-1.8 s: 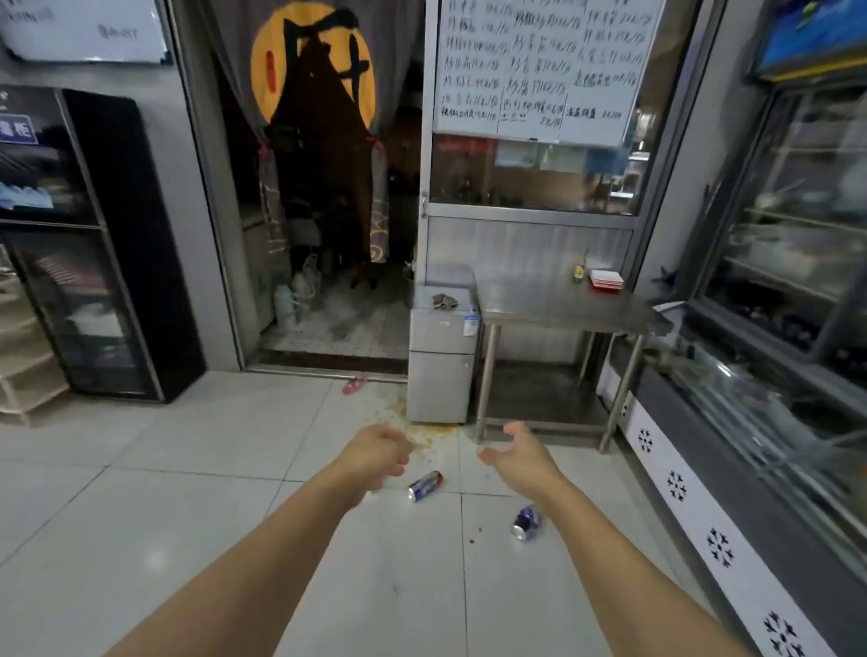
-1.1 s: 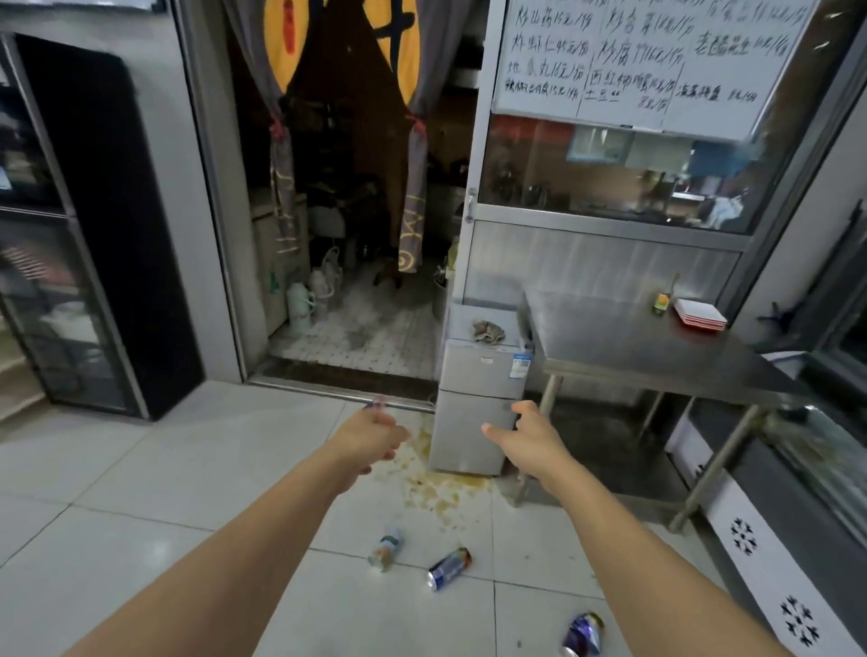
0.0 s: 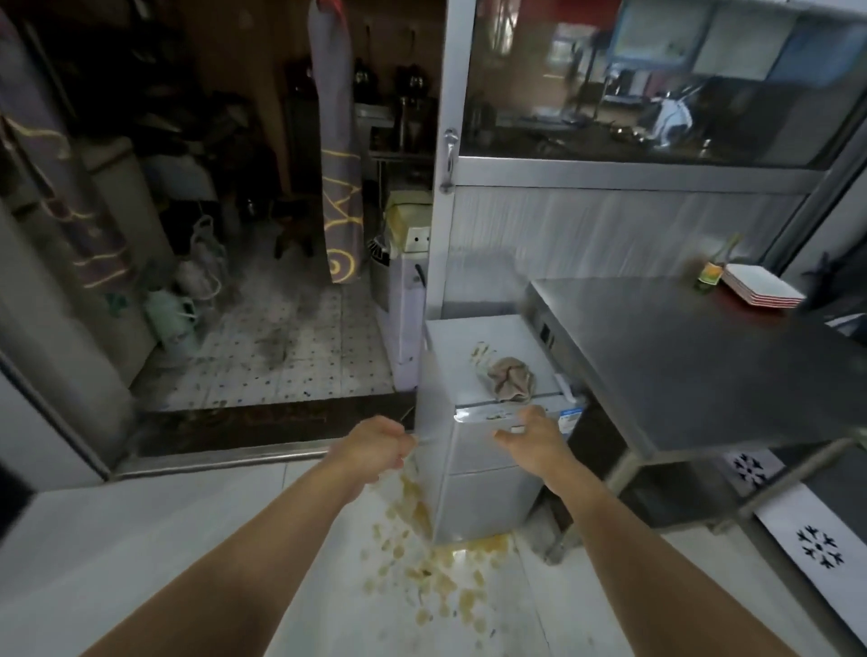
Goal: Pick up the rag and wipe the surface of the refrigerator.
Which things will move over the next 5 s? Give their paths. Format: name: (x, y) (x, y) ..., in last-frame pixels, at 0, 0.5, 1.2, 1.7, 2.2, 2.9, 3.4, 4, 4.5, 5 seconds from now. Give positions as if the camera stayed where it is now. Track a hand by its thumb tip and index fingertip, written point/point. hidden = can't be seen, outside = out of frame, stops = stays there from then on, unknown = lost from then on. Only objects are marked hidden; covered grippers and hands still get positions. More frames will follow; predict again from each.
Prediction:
gray-brown rag: (509, 378) (509, 378) (509, 369) (477, 300) (448, 273) (500, 297) (469, 338) (506, 347) (526, 358) (552, 364)
left hand: (415, 434)/(411, 430) (416, 357)/(416, 351) (451, 341)/(458, 342) (471, 298)/(484, 287) (459, 272)/(462, 266) (503, 277)/(505, 271) (471, 329)/(473, 325) (459, 329)/(475, 323) (489, 335)/(508, 328) (494, 337)/(512, 330)
right hand: (491, 427)/(520, 410) (472, 376)/(504, 373) (507, 373)/(532, 380) (484, 308)/(491, 303) (472, 276)/(473, 269) (530, 304)/(532, 302) (489, 343)/(498, 342) (495, 349)/(511, 342) (513, 358)/(535, 355) (549, 356)/(568, 357)

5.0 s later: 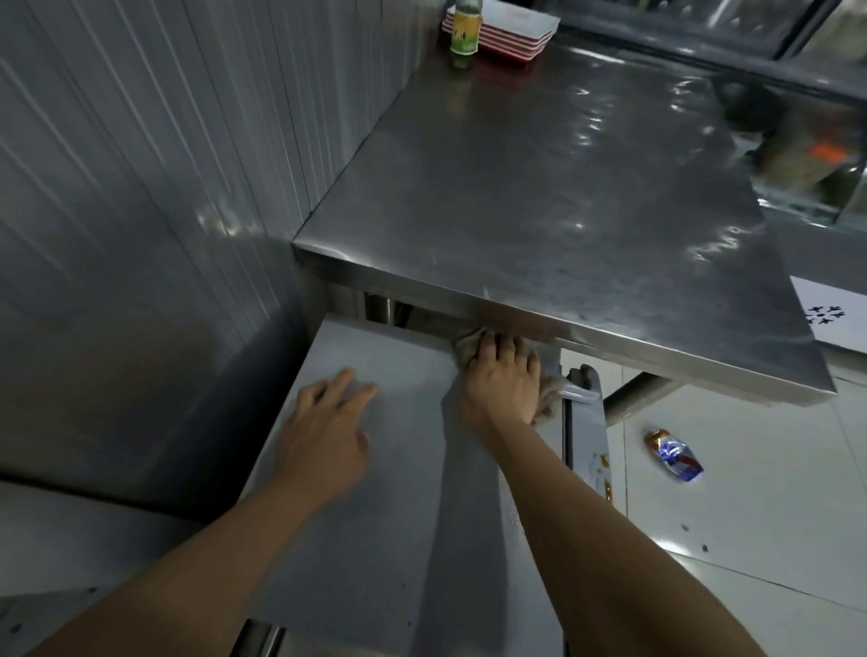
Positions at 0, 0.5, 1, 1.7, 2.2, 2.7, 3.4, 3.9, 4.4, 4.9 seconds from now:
gray-brown rag: (501, 368) (444, 357) (473, 357) (335, 335) (288, 440) (338, 473) (470, 384) (517, 435) (582, 413) (585, 500)
left hand: (362, 426)/(372, 374) (340, 431)/(335, 372) (326, 456)/(303, 394) (317, 472)/(290, 406) (281, 545)/(233, 479) (279, 545)/(234, 480) (388, 506)/(381, 437) (441, 502)/(454, 432) (444, 497)/(455, 439) (464, 501)/(481, 439)
right hand: (478, 358)/(491, 327) (428, 363)/(432, 323) (461, 372)/(473, 337) (311, 341)/(304, 324) (285, 458)/(255, 425) (333, 518)/(308, 472) (455, 400)/(455, 357) (507, 455)/(517, 404) (582, 432)/(604, 392) (575, 524)/(604, 476)

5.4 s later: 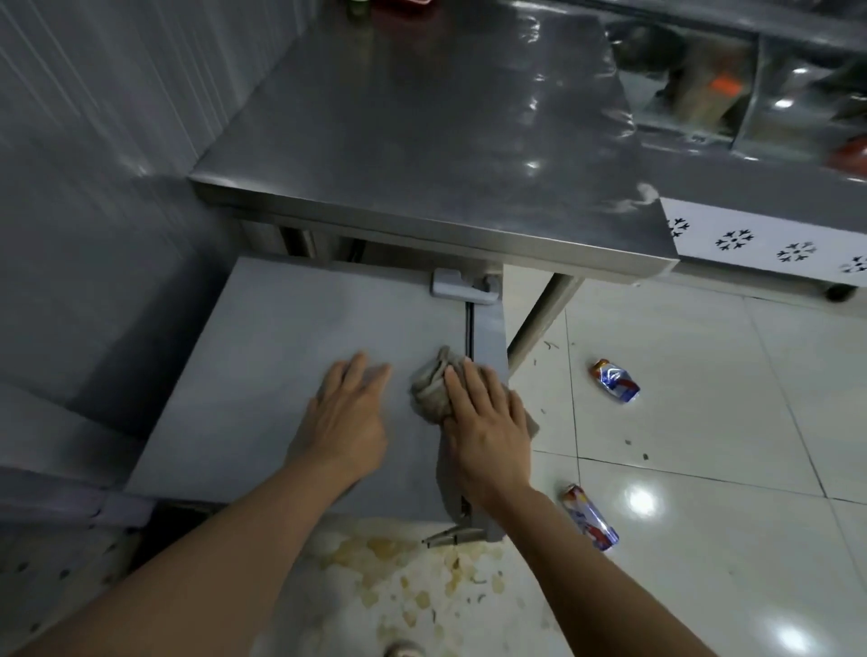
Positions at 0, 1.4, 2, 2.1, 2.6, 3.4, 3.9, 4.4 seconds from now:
gray-brown rag: (457, 392) (489, 298) (477, 360) (477, 373) (460, 451) (403, 350) (346, 370) (317, 389)
left hand: (366, 414)/(385, 354) (371, 379)/(391, 337) (370, 391)/(388, 340) (384, 411)/(400, 360) (399, 432)/(408, 378) (230, 468)/(249, 398) (211, 475)/(227, 412) (153, 498)/(174, 440)
right hand: (445, 414)/(450, 367) (490, 319)/(506, 285) (480, 384)/(484, 345) (482, 402)/(485, 361) (460, 487)/(453, 430) (395, 366)/(388, 324) (338, 386)/(331, 345) (300, 407)/(301, 361)

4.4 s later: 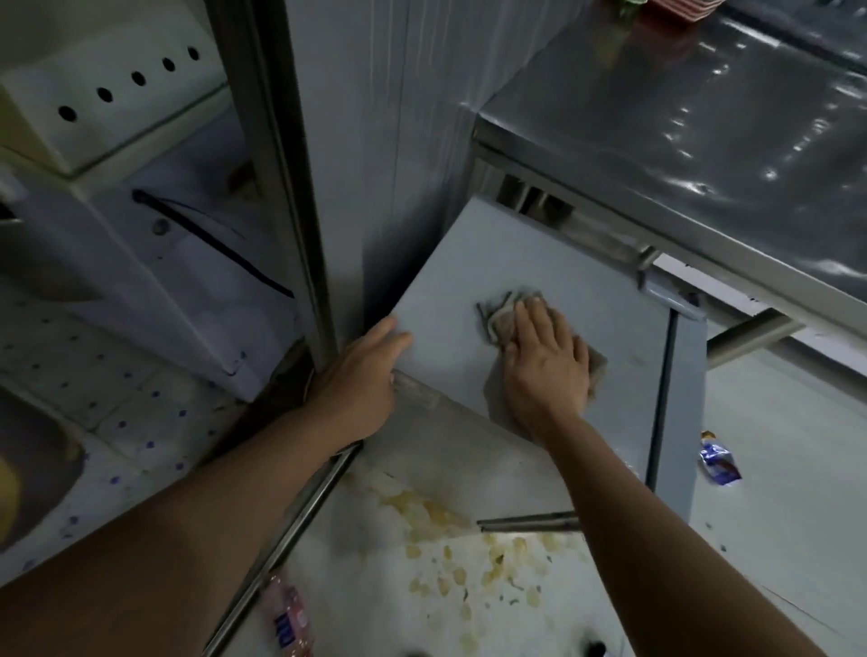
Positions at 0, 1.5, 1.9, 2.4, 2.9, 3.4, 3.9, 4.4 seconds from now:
gray-brown rag: (528, 332) (408, 364) (531, 432) (558, 446) (554, 399) (657, 363) (676, 415) (669, 472)
left hand: (383, 365)/(407, 325) (348, 369)/(356, 331) (398, 385)/(423, 331) (399, 398)/(426, 342) (460, 399)/(483, 359) (553, 421)/(567, 389) (548, 424)/(560, 383) (548, 427)/(559, 390)
right hand: (510, 341)/(519, 302) (408, 402)/(377, 379) (526, 472)/(495, 437) (556, 485)/(521, 457) (545, 400)/(539, 361) (659, 373)/(675, 345) (676, 424)/(704, 399) (658, 489)/(688, 459)

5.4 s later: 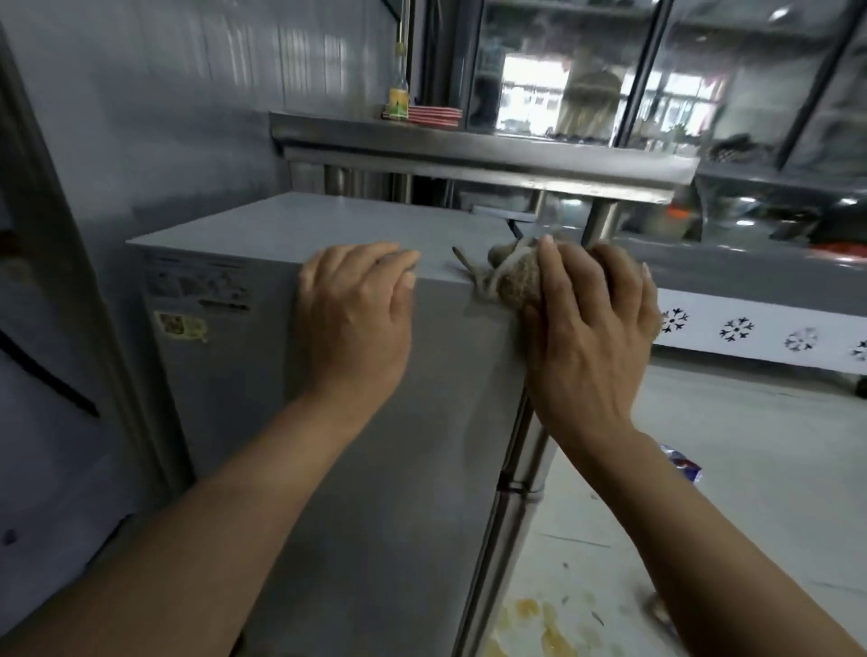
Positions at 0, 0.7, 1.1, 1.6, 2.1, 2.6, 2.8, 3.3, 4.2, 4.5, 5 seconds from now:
gray-brown rag: (522, 275) (515, 331) (434, 412) (357, 431) (305, 421) (269, 400) (206, 290) (229, 414) (357, 479) (384, 448) (467, 410)
left hand: (402, 269)/(408, 258) (352, 324)/(369, 262) (273, 366)/(282, 296) (209, 391)/(217, 318) (185, 408)/(178, 338) (179, 401)/(138, 339) (178, 406)/(129, 345) (209, 500)/(149, 432) (262, 501)/(166, 435) (284, 477)/(172, 435) (281, 471)/(174, 435)
right hand: (533, 291)/(553, 235) (488, 361)/(486, 292) (430, 456)/(387, 406) (356, 472)/(309, 426) (304, 468)/(256, 425) (266, 447)/(218, 403) (193, 341)/(151, 279) (220, 458)/(179, 421) (369, 509)/(314, 477) (373, 486)/(339, 444) (460, 435)/(441, 394)

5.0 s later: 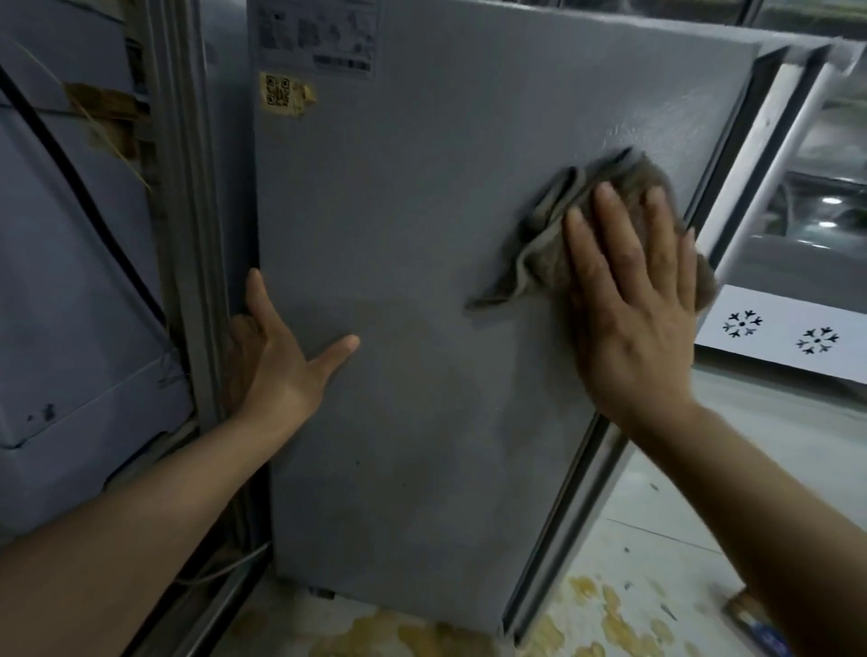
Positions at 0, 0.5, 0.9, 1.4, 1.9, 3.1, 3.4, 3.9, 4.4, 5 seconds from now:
gray-brown rag: (607, 237) (571, 310) (507, 488) (434, 473) (379, 456) (306, 439) (298, 508) (363, 405) (401, 469) (471, 451)
left hand: (355, 330)/(247, 265) (347, 371)/(259, 311) (347, 386)/(262, 331) (347, 388)/(262, 332) (299, 439)/(271, 353) (220, 489)/(245, 442) (211, 493)/(238, 449) (270, 474)/(271, 415) (337, 445)/(283, 426) (335, 445)/(281, 429)
right hand: (585, 283)/(582, 205) (550, 347)/(545, 283) (515, 522)/(467, 486) (443, 512)/(393, 476) (395, 491)/(344, 455) (287, 474)/(276, 452) (295, 551)/(249, 528) (359, 437)/(323, 398) (394, 490)/(359, 460) (473, 468)/(436, 440)

